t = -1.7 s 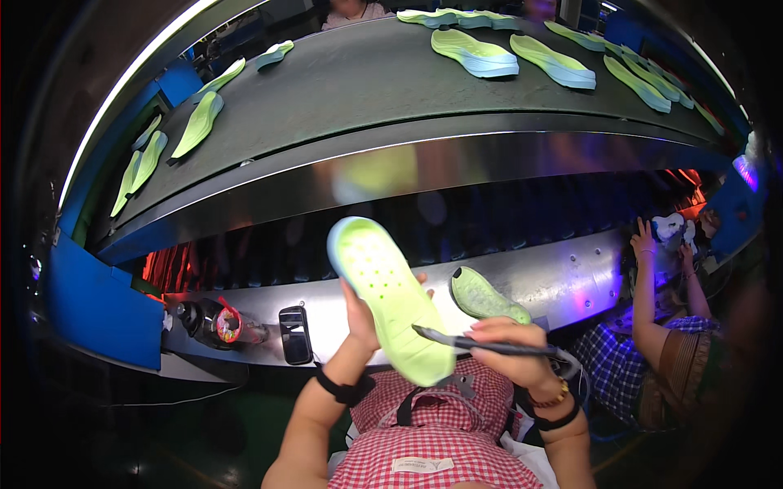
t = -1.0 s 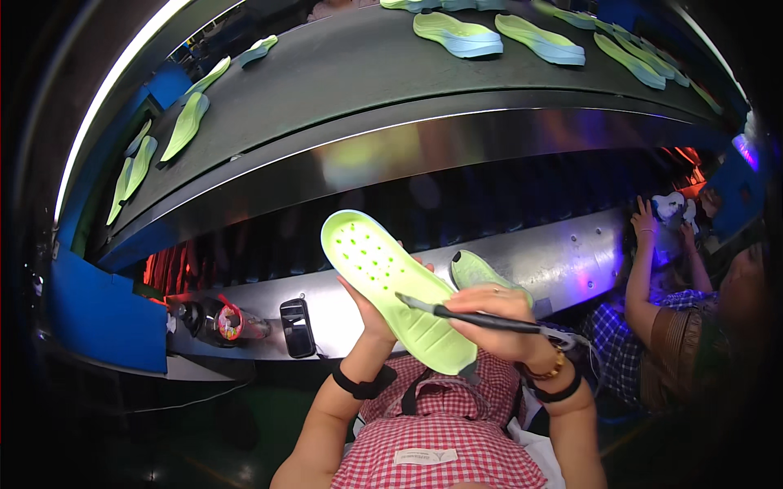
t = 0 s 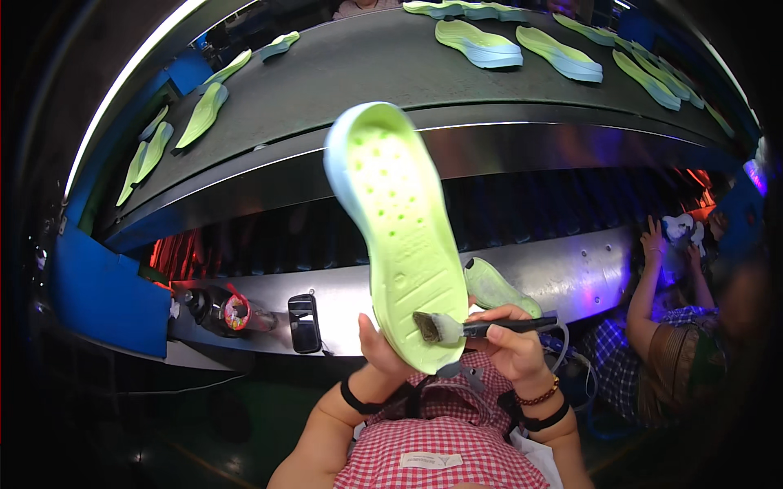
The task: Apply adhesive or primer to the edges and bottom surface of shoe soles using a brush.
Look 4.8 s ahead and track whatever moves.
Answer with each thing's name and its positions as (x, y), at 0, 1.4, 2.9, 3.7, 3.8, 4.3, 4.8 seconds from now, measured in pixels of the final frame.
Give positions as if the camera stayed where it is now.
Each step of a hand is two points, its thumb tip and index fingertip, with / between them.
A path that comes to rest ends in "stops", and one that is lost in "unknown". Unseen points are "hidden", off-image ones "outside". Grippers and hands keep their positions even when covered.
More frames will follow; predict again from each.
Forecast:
black-handled glue brush: (483, 328) (505, 370) (533, 310) (522, 310) (524, 307) (541, 310) (543, 300)
green and blue shoe sole: (401, 238) (468, 313) (349, 147) (216, 105) stops
green and blue shoe sole: (478, 44) (478, 44) (478, 44) (478, 44) (478, 44) (429, 73) (386, 274)
left hand: (345, 292)/(415, 260) (427, 299)/(449, 308) (271, 199)/(311, 172) (493, 92)/(462, 40) (490, 80)/(453, 39) (467, 100)/(440, 80) (369, 296)/(424, 274)
right hand: (488, 336)/(481, 320) (507, 369)/(480, 368) (545, 314)/(540, 304) (516, 313)/(515, 300) (518, 309)/(518, 297) (539, 313)/(542, 300) (540, 303)/(543, 288)

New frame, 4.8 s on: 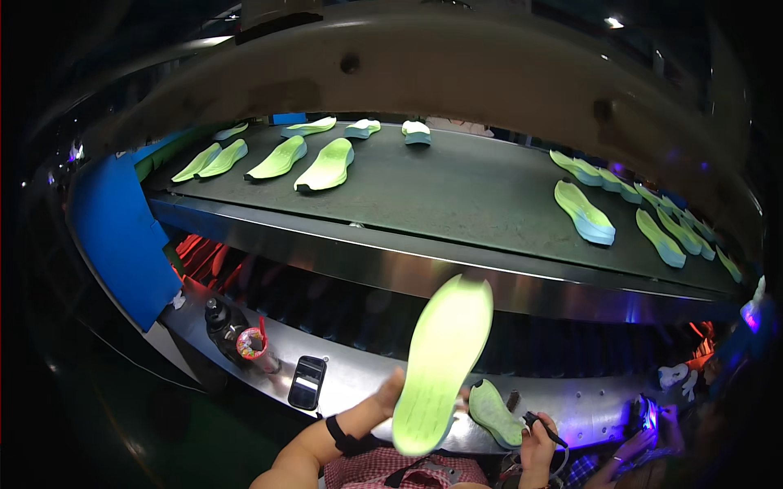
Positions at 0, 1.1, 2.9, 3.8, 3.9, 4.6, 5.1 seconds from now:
black-handled glue brush: (538, 424) (499, 414) (497, 413) (482, 450) (498, 433) (492, 437) (500, 446)
green and blue shoe sole: (442, 364) (466, 414) (472, 409) (456, 391) (462, 397) (472, 395) (456, 361)
left hand: (410, 379)/(457, 377) (440, 382)/(481, 388) (444, 384)/(478, 391) (421, 366)/(462, 369) (430, 371)/(472, 378) (438, 366)/(488, 371) (401, 353)/(470, 346)
right hand: (535, 425)/(541, 414) (495, 419)/(498, 406) (499, 420)/(501, 409) (475, 455)/(472, 445) (485, 440)/(483, 429) (484, 439)/(483, 425) (490, 451)/(490, 441)

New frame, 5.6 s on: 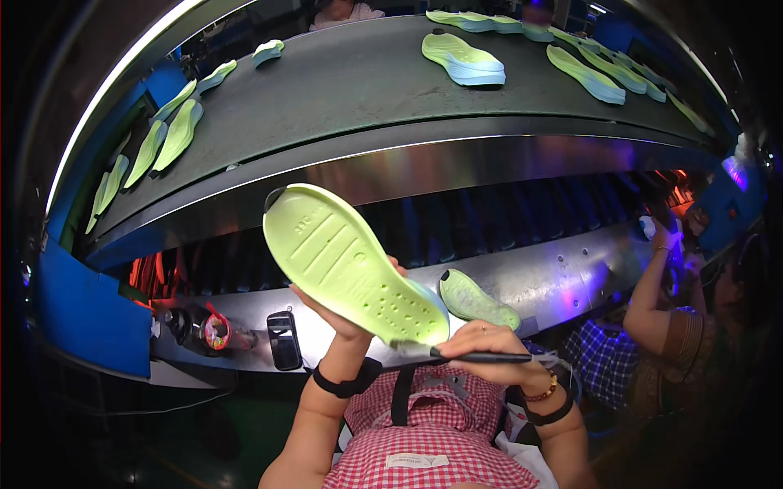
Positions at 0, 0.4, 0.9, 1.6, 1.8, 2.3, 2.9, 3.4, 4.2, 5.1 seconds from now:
black-handled glue brush: (465, 355) (478, 338) (471, 352) (505, 361) (500, 347) (506, 324) (503, 351) (472, 322) (457, 369) (483, 357)
green and blue shoe sole: (352, 269) (357, 264) (465, 262) (444, 318) (444, 317) (429, 311) (385, 300) (412, 306) (382, 298) (346, 278)
left hand: (289, 286)/(363, 239) (291, 277)/(374, 234) (392, 300)/(430, 287) (388, 304)/(408, 309) (375, 309)/(399, 312) (335, 311)/(359, 313) (303, 280)/(347, 269) (361, 286)/(428, 269) (330, 290)/(391, 258) (281, 292)/(357, 241)
right hand: (458, 366)/(448, 352) (471, 354)/(463, 337) (461, 364)/(452, 352) (505, 372)/(489, 368) (498, 358)/(491, 349) (500, 336)/(495, 324) (497, 364)/(490, 346) (461, 331)/(457, 319) (440, 371)/(432, 359) (479, 374)/(471, 359)

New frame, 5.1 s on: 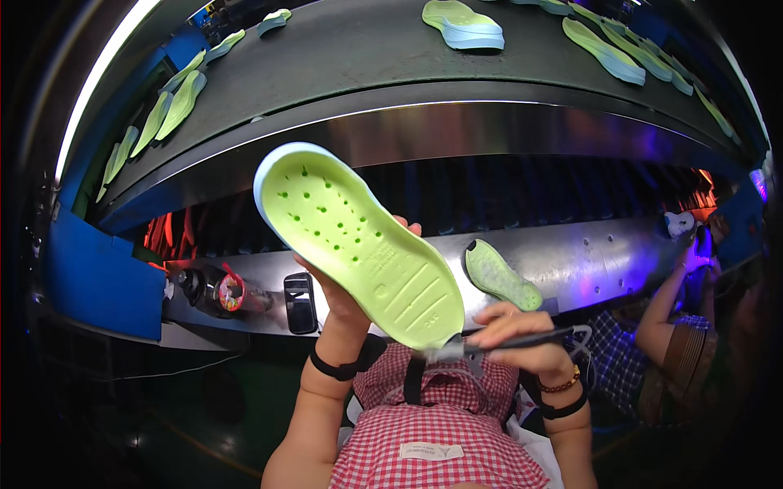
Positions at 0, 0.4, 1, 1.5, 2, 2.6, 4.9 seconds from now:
black-handled glue brush: (495, 344) (485, 338) (480, 343) (481, 360) (496, 357) (537, 337) (513, 298)
green and blue shoe sole: (360, 247) (426, 240) (439, 214) (455, 206) (483, 290) (462, 284) (200, 86)
left hand: (289, 259)/(374, 207) (368, 270)/(410, 237) (376, 267)/(421, 240) (384, 240)/(436, 223) (442, 274)/(468, 285) (418, 274)/(441, 285) (203, 176)/(267, 108)
right hand: (489, 360)/(483, 345) (480, 345)/(477, 331) (468, 355)/(467, 338) (472, 374)/(467, 361) (503, 366)/(480, 364) (537, 342)/(517, 337) (560, 301)/(530, 294)

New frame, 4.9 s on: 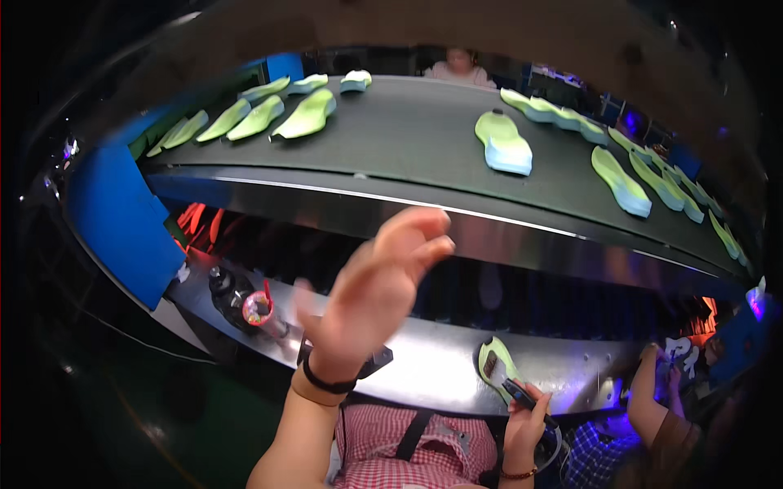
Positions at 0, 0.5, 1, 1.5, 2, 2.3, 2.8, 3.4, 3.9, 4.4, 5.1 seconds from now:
black-handled glue brush: (511, 388) (510, 395) (517, 394) (526, 395) (535, 384) (535, 384) (507, 365) (487, 415) (500, 397) (506, 407) (505, 406)
green and blue shoe sole: (504, 142) (504, 142) (504, 142) (514, 147) (447, 264) (479, 374) (473, 384) (452, 354) (464, 362) (438, 329) (461, 301)
left hand: (316, 211)/(384, 180) outside (519, 273)/(522, 261) (494, 179)/(485, 151) (381, 288)/(428, 283) (441, 359)/(482, 366) (434, 349)/(486, 359) (410, 328)/(458, 331) (415, 334)/(471, 336) (371, 317)/(447, 304) (404, 343)/(466, 321)
right hand: (551, 397)/(527, 388) (548, 401)/(523, 393) (548, 396)/(525, 384) (517, 397)/(522, 382) (532, 385)/(535, 375) (531, 388)/(533, 374) (500, 367)/(501, 355) (482, 418)/(478, 407) (489, 402)/(489, 391) (490, 420)/(494, 407) (499, 417)/(500, 401)

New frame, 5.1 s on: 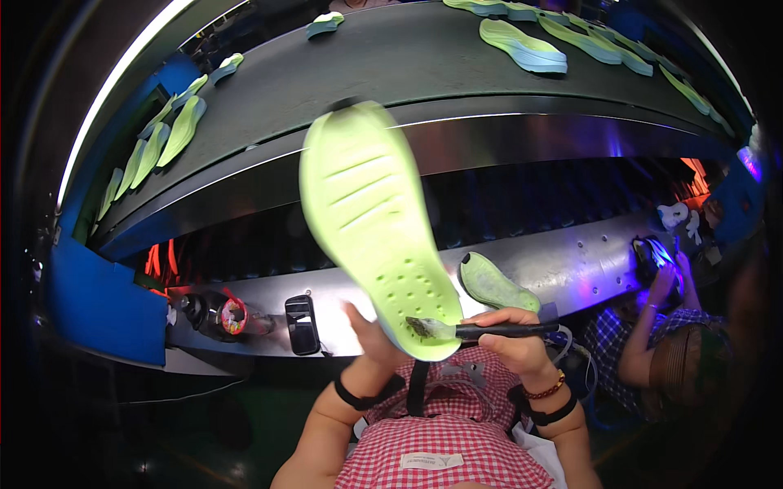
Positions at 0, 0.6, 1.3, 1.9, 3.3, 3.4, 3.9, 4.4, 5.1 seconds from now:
black-handled glue brush: (482, 330) (490, 372) (506, 355) (488, 335) (487, 355) (485, 334) (465, 335) (469, 364) (505, 341)
green and blue shoe sole: (377, 230) (476, 273) (454, 319) (408, 301) (362, 269) (361, 264) (394, 218) (422, 218) (465, 306)
left hand: (338, 295)/(406, 248) (401, 303)/(444, 304) (389, 308)/(419, 313) (370, 277)/(426, 265) (296, 260)/(365, 224) (295, 253)/(367, 219) (343, 277)/(403, 247) (363, 259)/(417, 244) (421, 297)/(444, 308)
right hand: (481, 344)/(474, 325) (494, 380)/(481, 372) (518, 360)/(502, 355) (483, 349)/(479, 332) (477, 362)/(470, 346) (484, 355)/(478, 338) (459, 358)/(450, 340) (462, 376)/(455, 362) (513, 348)/(491, 346)

